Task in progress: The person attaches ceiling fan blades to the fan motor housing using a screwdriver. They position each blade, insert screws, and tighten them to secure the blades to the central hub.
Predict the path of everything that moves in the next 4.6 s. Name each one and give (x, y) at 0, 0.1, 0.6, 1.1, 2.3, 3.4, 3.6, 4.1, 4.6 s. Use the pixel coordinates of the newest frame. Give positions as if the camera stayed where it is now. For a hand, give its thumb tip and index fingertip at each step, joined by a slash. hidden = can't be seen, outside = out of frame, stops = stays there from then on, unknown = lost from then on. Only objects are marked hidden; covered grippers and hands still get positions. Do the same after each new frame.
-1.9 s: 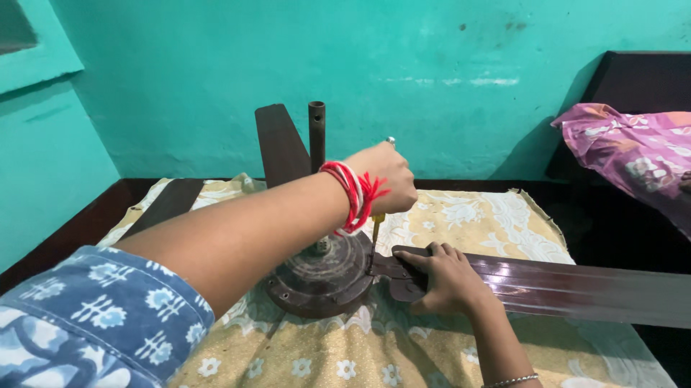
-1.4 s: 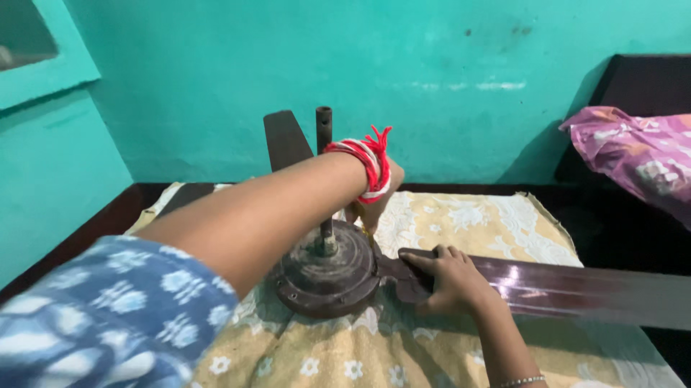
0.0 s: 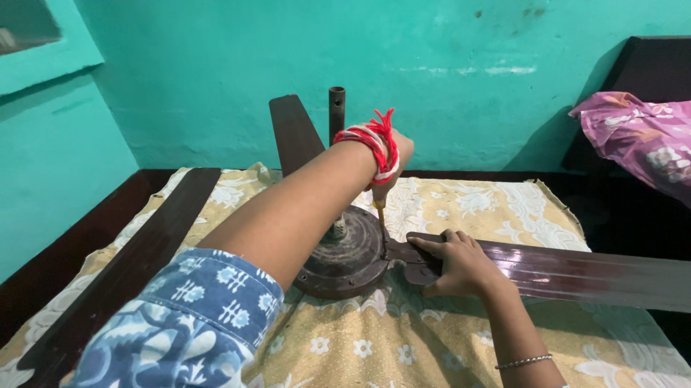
yellow-handled screwdriver: (380, 209) (382, 210) hidden hidden (392, 195) hidden hidden (390, 208) hidden
left hand: (370, 198)/(367, 176) (380, 206)/(385, 179) (424, 111)/(409, 129) (413, 114)/(415, 154) (411, 121)/(399, 148) (433, 127)/(434, 143) (404, 132)/(421, 146) (397, 123)/(403, 141) (423, 123)/(417, 165)

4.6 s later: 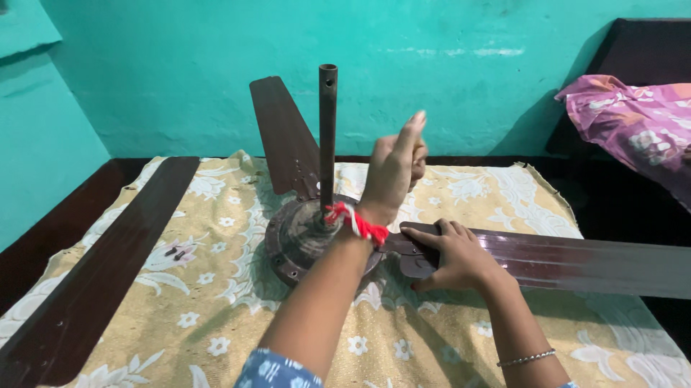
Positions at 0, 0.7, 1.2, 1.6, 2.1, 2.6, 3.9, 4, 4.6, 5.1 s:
yellow-handled screwdriver: hidden hidden (383, 192) (375, 153) (394, 187) (423, 154) (369, 190) (379, 195) (382, 193) (396, 155)
left hand: (418, 116)/(410, 160) (401, 113)/(409, 148) (385, 117)/(395, 143) (389, 115)/(389, 163) (408, 120)/(415, 139) (423, 123)/(427, 164) (355, 130)/(379, 133) (376, 147)/(388, 141) (380, 128)/(395, 161) (385, 139)/(411, 156)

